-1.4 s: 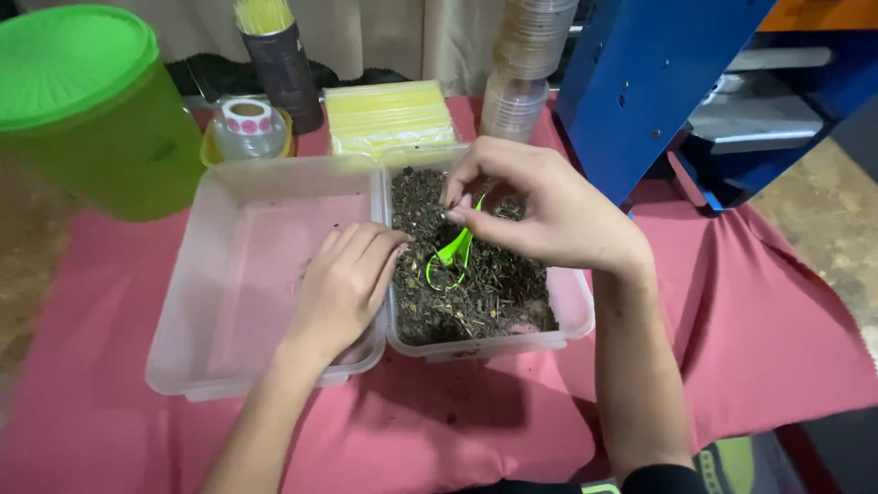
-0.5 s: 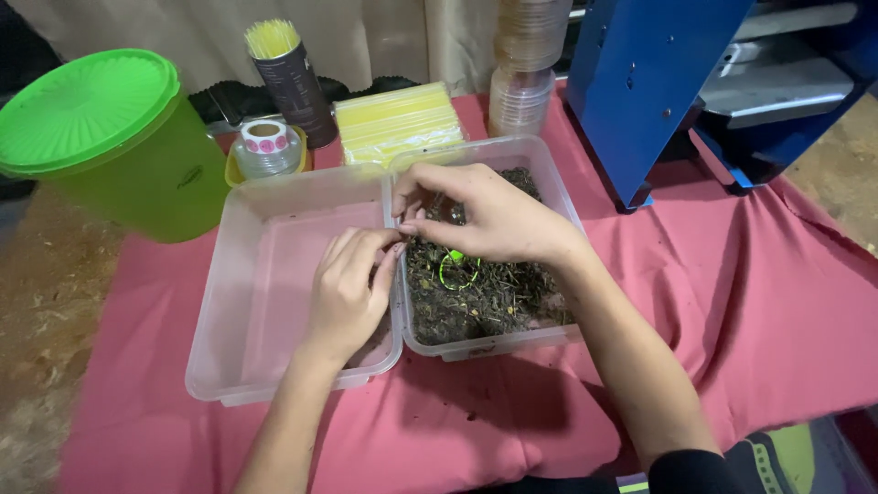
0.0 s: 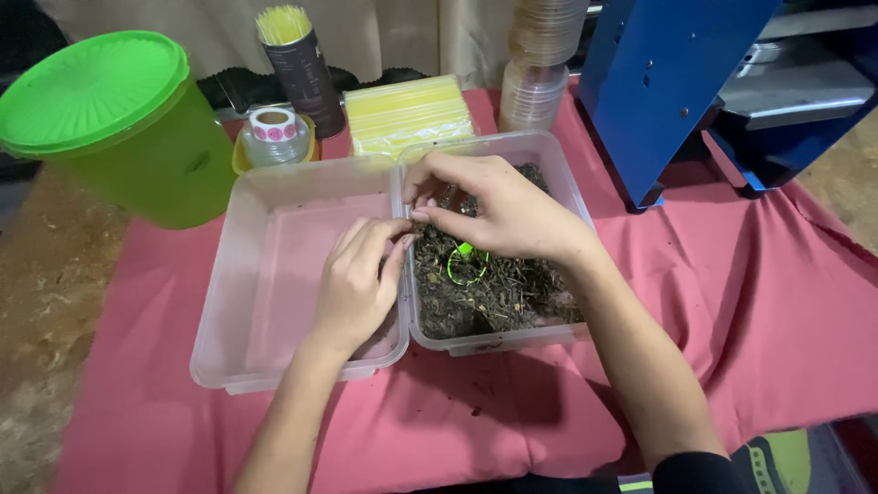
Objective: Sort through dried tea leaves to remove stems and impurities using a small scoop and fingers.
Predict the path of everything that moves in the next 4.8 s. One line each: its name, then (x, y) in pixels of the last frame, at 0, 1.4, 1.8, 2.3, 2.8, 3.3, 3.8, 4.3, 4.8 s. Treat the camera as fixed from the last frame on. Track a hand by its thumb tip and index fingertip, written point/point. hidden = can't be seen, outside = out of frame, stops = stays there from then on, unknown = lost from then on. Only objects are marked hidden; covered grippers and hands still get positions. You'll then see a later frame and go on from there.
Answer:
thin brown tea stem: hidden (401, 180) (399, 161) (392, 193) (395, 193) (394, 189) (391, 186) stops
left hand: (407, 238)/(410, 229) (388, 222)/(398, 207) (393, 230)/(396, 212) (384, 221)/(383, 215) (380, 223)/(379, 215) (370, 218)/(372, 214) (369, 216)/(372, 215) (363, 213)/(373, 223) (348, 204)/(360, 228)
right hand: (412, 214)/(408, 198) (417, 190)/(405, 184) (417, 175)/(398, 170) (399, 203)/(386, 195) (403, 205)/(397, 197) (394, 203)/(388, 195) (391, 200)/(388, 192) (390, 202)/(385, 198) (388, 199)/(379, 201)

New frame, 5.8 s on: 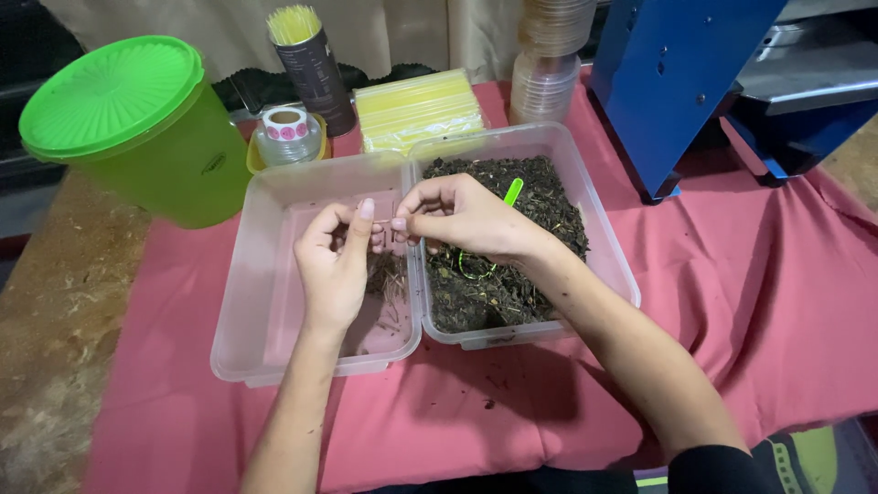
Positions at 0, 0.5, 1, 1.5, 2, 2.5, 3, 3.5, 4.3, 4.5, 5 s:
thin brown tea stem: (383, 221) (385, 223) (395, 213) (389, 210) (386, 209) (383, 207) stops
left hand: (364, 205)/(368, 230) (376, 204)/(377, 231) (389, 212)/(389, 211) (378, 210)/(383, 206) (379, 206)/(392, 206) (369, 202)/(393, 203) (372, 206)/(380, 199) (370, 204)/(380, 193) (386, 212)/(381, 191) (388, 213)/(379, 188) (384, 217)/(371, 191)
right hand: (404, 227)/(396, 225) (400, 227)/(392, 223) (408, 220)/(400, 212) (400, 225)/(394, 204) (397, 219)/(392, 205) (399, 216)/(393, 202) (397, 214)/(395, 199) (392, 210)/(397, 209) (393, 208)/(401, 212) (393, 207)/(401, 212) (397, 205)/(396, 204)

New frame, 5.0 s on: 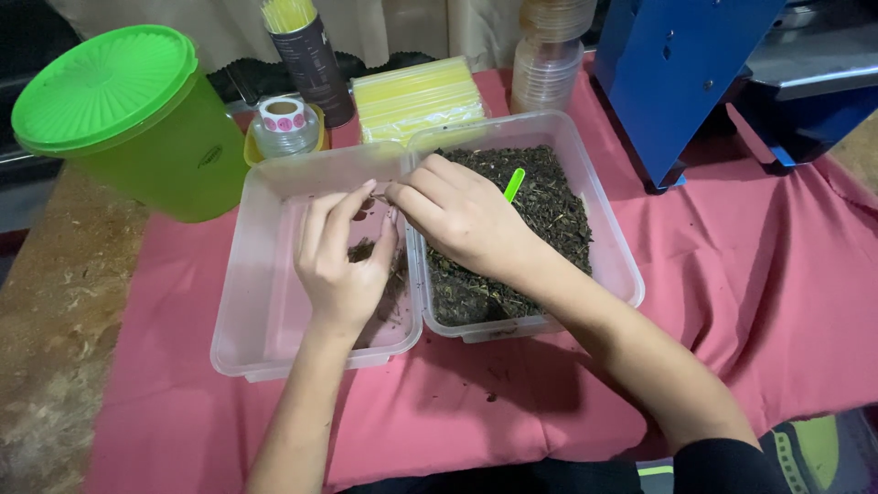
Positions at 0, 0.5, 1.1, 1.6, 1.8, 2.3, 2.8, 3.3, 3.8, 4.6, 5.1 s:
thin brown tea stem: (379, 196) (381, 198) (390, 189) (396, 185) (395, 186) (396, 185) (395, 187) (393, 194) (383, 209) (391, 204) (391, 227)
left hand: (384, 210)/(370, 183) (383, 205)/(371, 184) (393, 208)/(377, 188) (395, 213)/(388, 185) (399, 213)/(390, 187) (398, 213)/(388, 185) (400, 213)/(387, 185) (398, 215)/(386, 185) (391, 215)/(376, 188) (362, 203)/(376, 189) (365, 197)/(365, 194)
right hand: (397, 197)/(396, 196) (398, 193)/(394, 191) (404, 182)/(398, 171) (412, 177)/(408, 159) (415, 174)/(409, 158) (411, 174)/(407, 153) (409, 177)/(405, 156) (405, 185)/(404, 154) (394, 199)/(385, 162) (406, 184)/(398, 178) (402, 211)/(381, 180)

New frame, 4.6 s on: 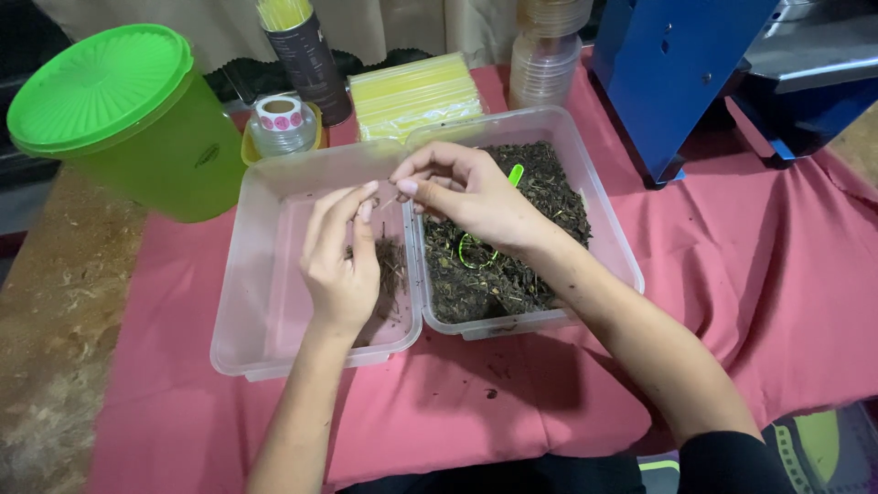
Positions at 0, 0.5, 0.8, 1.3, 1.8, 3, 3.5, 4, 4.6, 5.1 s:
thin brown tea stem: (388, 202) (389, 225) (394, 216) (400, 196) hidden hidden hidden hidden hidden hidden
left hand: (359, 202)/(373, 187) (362, 195)/(362, 192) (378, 231)/(369, 233) (393, 217)/(389, 203) (362, 203)/(363, 205) (379, 228)/(368, 248) (387, 234)/(371, 246) (392, 232)/(377, 247) (417, 231)/(410, 214) (418, 229)/(417, 227)
right hand: (403, 182)/(395, 176) (399, 209)/(378, 178) (410, 197)/(394, 176) (412, 183)/(405, 172) (408, 199)/(379, 176) (435, 172)/(435, 166) (474, 208)/(476, 193) (465, 229)/(475, 228) (444, 218)/(448, 212) (437, 205)/(434, 193)

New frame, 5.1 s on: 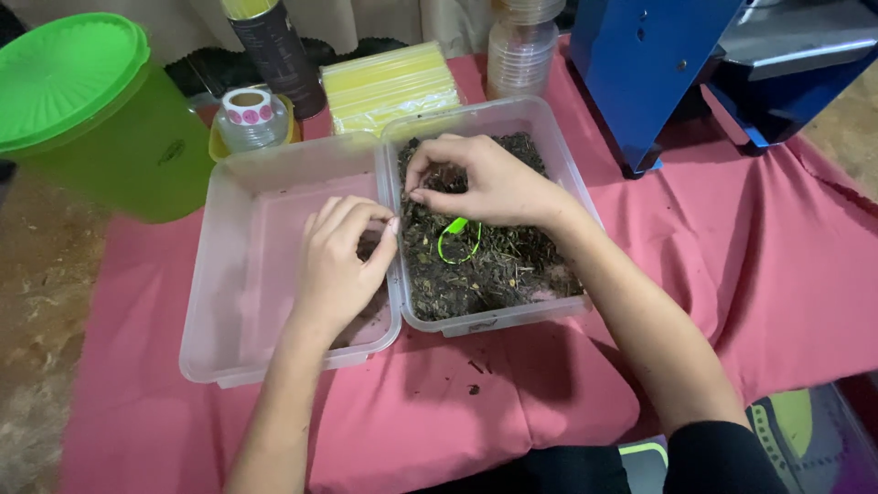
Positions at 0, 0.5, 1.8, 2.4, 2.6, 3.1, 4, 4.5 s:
thin brown tea stem: (406, 196) (397, 208) (388, 210) (387, 210) (388, 208) (389, 209) (393, 213) (382, 203)
left hand: (393, 224)/(392, 222) (387, 224)/(391, 207) (384, 218)/(389, 209) (383, 221)/(388, 211) (382, 218)/(387, 208) (384, 219)/(389, 212) (387, 221)/(390, 217) (370, 209)/(373, 214)
right hand: (411, 199)/(407, 187) (405, 202)/(401, 191) (487, 277)/(452, 246) (478, 271)/(458, 228) (483, 260)/(460, 223) (485, 240)/(460, 204) (455, 239)/(451, 229) (409, 210)/(405, 199)

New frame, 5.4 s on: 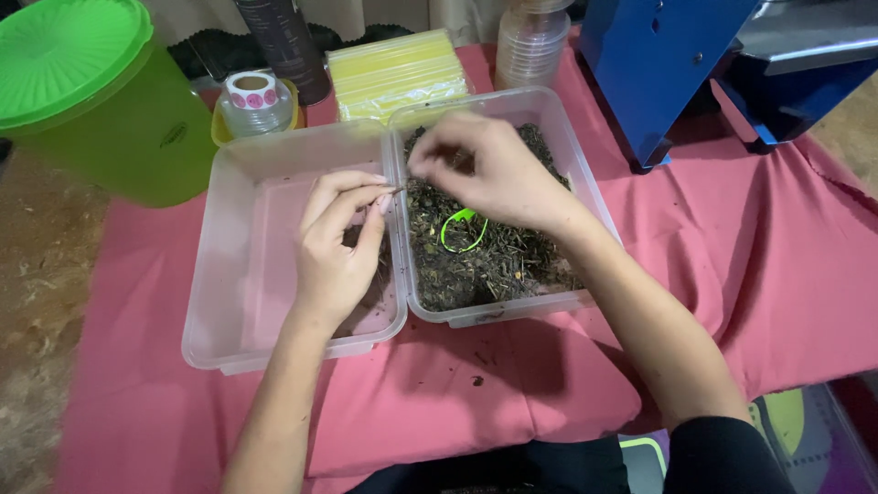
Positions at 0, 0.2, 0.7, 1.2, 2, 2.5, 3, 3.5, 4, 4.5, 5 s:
thin brown tea stem: (390, 192) (391, 186) (380, 189) (374, 182) (366, 189) (364, 190) hidden hidden hidden hidden hidden
thin dark tea stem: hidden hidden hidden (390, 164) (386, 174) (381, 221) hidden hidden hidden hidden hidden
short brown tea stem: hidden hidden hidden hidden hidden hidden hidden hidden hidden (424, 203) (402, 190)
left hand: (382, 197)/(390, 194) (381, 194)/(387, 192) (375, 193)/(376, 192) (367, 189)/(367, 194) (351, 180)/(366, 215) (348, 177)/(343, 214) (354, 195)/(339, 217) (366, 245)/(346, 247) (364, 219)/(345, 222) (418, 219)/(408, 206) (386, 202)/(390, 193)
right hand: (418, 165)/(409, 166) (421, 156)/(412, 160) (423, 160)/(421, 160) (418, 170)/(418, 168) (408, 169)/(410, 183) (400, 221)/(407, 217) (449, 205)/(452, 178) (472, 217)/(485, 215) (468, 223)/(475, 221) (430, 196)/(426, 185) (415, 183)/(408, 181)

